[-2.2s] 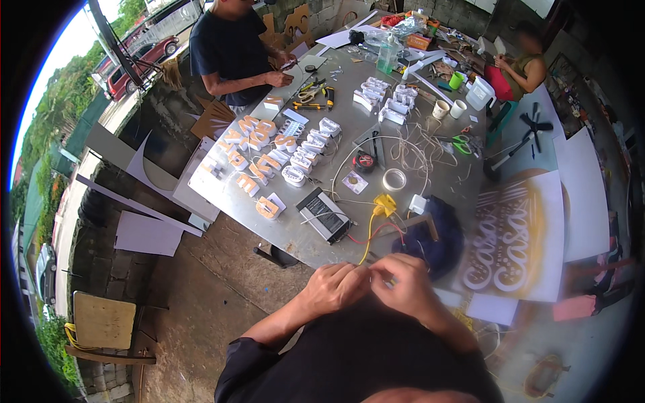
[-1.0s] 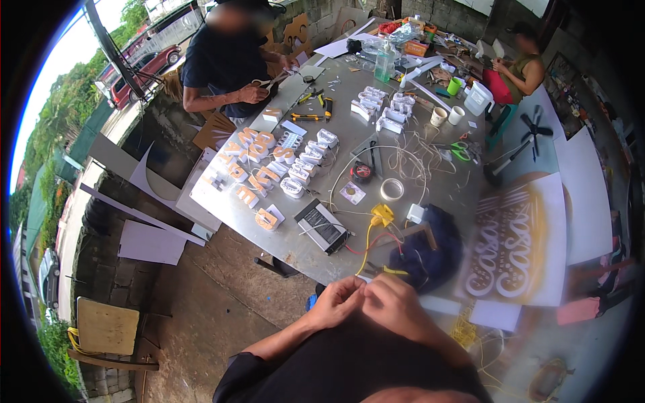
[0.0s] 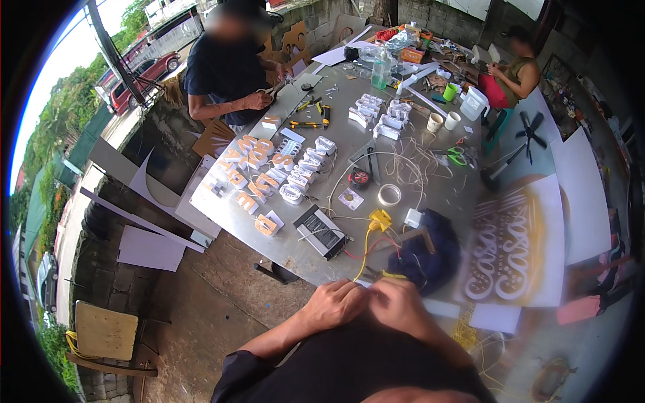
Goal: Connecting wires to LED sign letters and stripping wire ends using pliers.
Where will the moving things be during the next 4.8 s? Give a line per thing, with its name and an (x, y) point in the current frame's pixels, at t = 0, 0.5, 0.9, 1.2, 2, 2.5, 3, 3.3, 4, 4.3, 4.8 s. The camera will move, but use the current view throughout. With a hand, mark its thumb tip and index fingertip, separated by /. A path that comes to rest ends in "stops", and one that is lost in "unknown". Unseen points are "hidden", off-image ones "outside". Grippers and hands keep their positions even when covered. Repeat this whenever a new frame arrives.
right hand: (373, 293)/(374, 290) (370, 294)/(374, 290) (372, 295)/(376, 295) (373, 295)/(378, 297) (373, 291)/(380, 294) (372, 294)/(380, 297) (363, 299)/(370, 300) (358, 304)/(368, 303) (355, 298)/(370, 302) (358, 295)/(371, 300) (367, 290)/(375, 296)

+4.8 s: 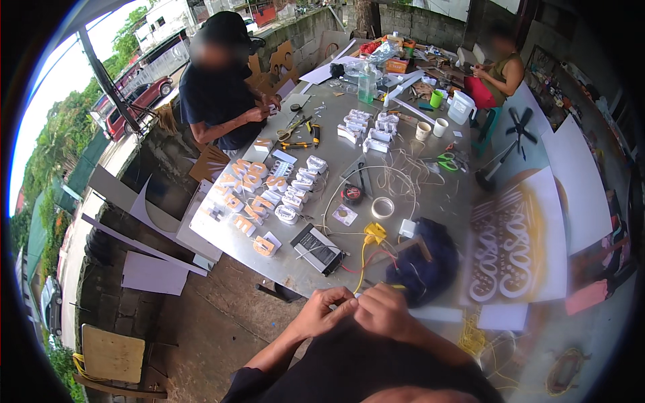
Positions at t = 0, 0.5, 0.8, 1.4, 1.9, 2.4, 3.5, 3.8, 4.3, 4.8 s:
short clear-white two-strand wire: (356, 297) (356, 296) (357, 295) (358, 292) (363, 302) (361, 294) (378, 301) (383, 299) (380, 287) (389, 303)
left hand: (352, 302)/(353, 305) (353, 307)/(354, 303) (352, 315)/(354, 308) (356, 312)/(353, 309) (351, 318)/(351, 319) (342, 312)/(342, 322) (372, 299)/(370, 296) (379, 283)/(379, 286) stops
right hand: (362, 302)/(369, 307) (362, 305)/(366, 302) (363, 310)/(369, 308) (365, 302)/(367, 302) (375, 313)/(374, 311) (385, 308)/(380, 315) (380, 296)/(381, 288) (387, 289)/(388, 284) (385, 282)/(380, 285) (387, 281)/(382, 283)

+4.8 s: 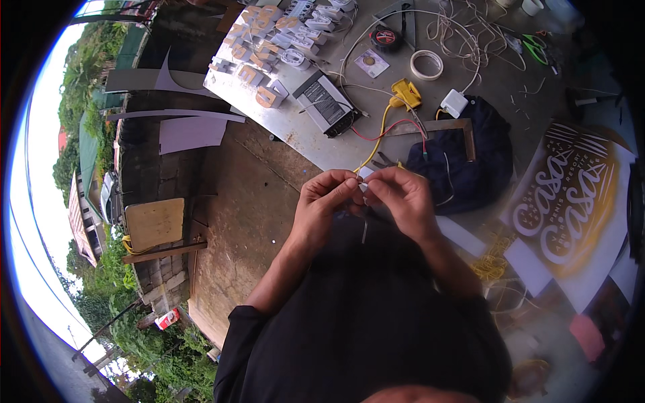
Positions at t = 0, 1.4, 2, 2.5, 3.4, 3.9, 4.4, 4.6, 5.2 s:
short clear-white two-strand wire: (365, 214) (332, 205) (289, 177) (275, 190) (239, 241) (237, 250) (242, 249) (241, 251) (237, 248)
left hand: (353, 179)/(360, 180) (337, 181)/(341, 181) (271, 159)/(275, 158) (286, 199)/(280, 180) (232, 221)/(230, 214) (229, 230)/(224, 224) (234, 227)/(230, 222) (236, 230)/(231, 226) (238, 227)/(236, 218)
right hand: (373, 180)/(367, 179) (351, 176)/(351, 179) (321, 178)/(323, 169) (270, 188)/(268, 181) (241, 224)/(244, 218) (246, 237)/(241, 229) (252, 234)/(246, 229) (254, 236)/(247, 231) (242, 231)/(227, 226)

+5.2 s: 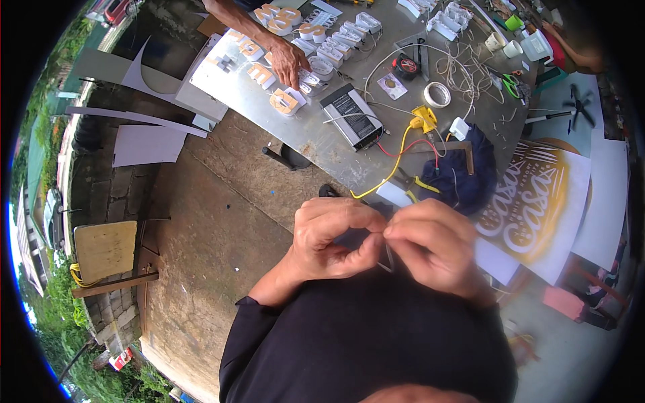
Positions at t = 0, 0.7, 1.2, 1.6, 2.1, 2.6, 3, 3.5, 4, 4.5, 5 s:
short clear-white two-strand wire: (389, 256) (394, 255) (392, 263) (386, 265) (382, 266) (386, 261) (388, 254) (391, 273) (390, 265) (387, 260) (383, 254)
left hand: (379, 232)/(376, 222) (379, 233)/(378, 224) (379, 236)/(379, 232) (373, 244)/(373, 240) (366, 245)/(366, 239) (368, 235)/(370, 226) (374, 240)/(377, 232) (377, 251)/(379, 244) (374, 241)/(378, 233) (383, 231)/(381, 226) (390, 244)/(387, 241)
right hand: (391, 235)/(393, 227) (391, 235)/(396, 229) (392, 243)/(396, 237) (385, 248)/(388, 241) (375, 245)/(377, 240) (378, 234)/(379, 231) (390, 240)/(390, 237) (389, 256)/(385, 253) (386, 240)/(384, 236) (396, 234)/(399, 232) (399, 256)/(397, 250)

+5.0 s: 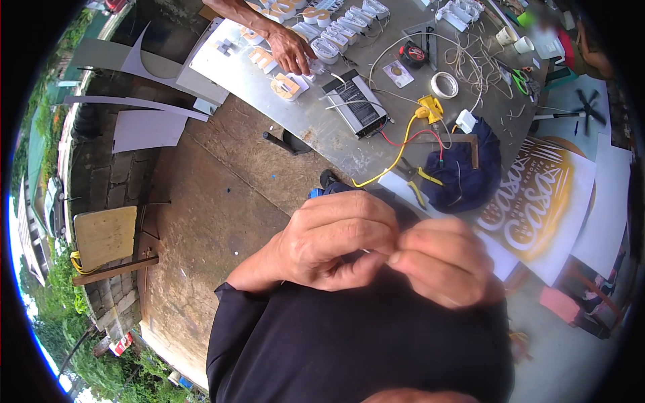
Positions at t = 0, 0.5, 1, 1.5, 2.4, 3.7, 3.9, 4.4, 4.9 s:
left hand: (389, 245)/(386, 242) (380, 243)/(382, 236) (393, 251)/(391, 239) (398, 264)/(388, 252) (393, 255)/(395, 246) (410, 249)/(403, 238) (410, 262)/(406, 250) (415, 267)/(406, 253) (414, 249)/(416, 242)
right hand: (398, 257)/(396, 253) (395, 252)/(391, 248) (399, 249)/(404, 243) (393, 257)/(409, 262) (401, 261)/(404, 255) (410, 258)/(422, 249) (413, 266)/(423, 257) (416, 276)/(420, 268) (410, 267)/(421, 256)

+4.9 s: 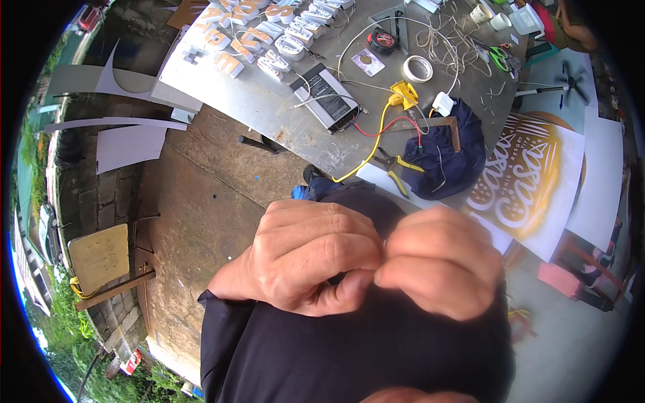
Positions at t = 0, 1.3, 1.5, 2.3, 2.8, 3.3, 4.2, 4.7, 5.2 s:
short clear-white two-strand wire: hidden (372, 263) (372, 265) (380, 266) (373, 248) (389, 266) (368, 251) (382, 236) (390, 238)
left hand: (374, 259)/(374, 252) (357, 239)/(361, 229) (361, 244)/(364, 234) (365, 253)/(359, 239) (369, 236)/(367, 225) (370, 229)/(371, 222) (350, 199)/(354, 199) (348, 178)/(344, 175) (350, 184)/(352, 176)
right hand: (375, 275)/(382, 266) (379, 248)/(382, 240) (377, 247)/(381, 246) (372, 254)/(380, 244) (374, 242)/(380, 235) (375, 233)/(382, 220) (358, 211)/(360, 198) (371, 186)/(368, 172) (373, 179)/(371, 170)

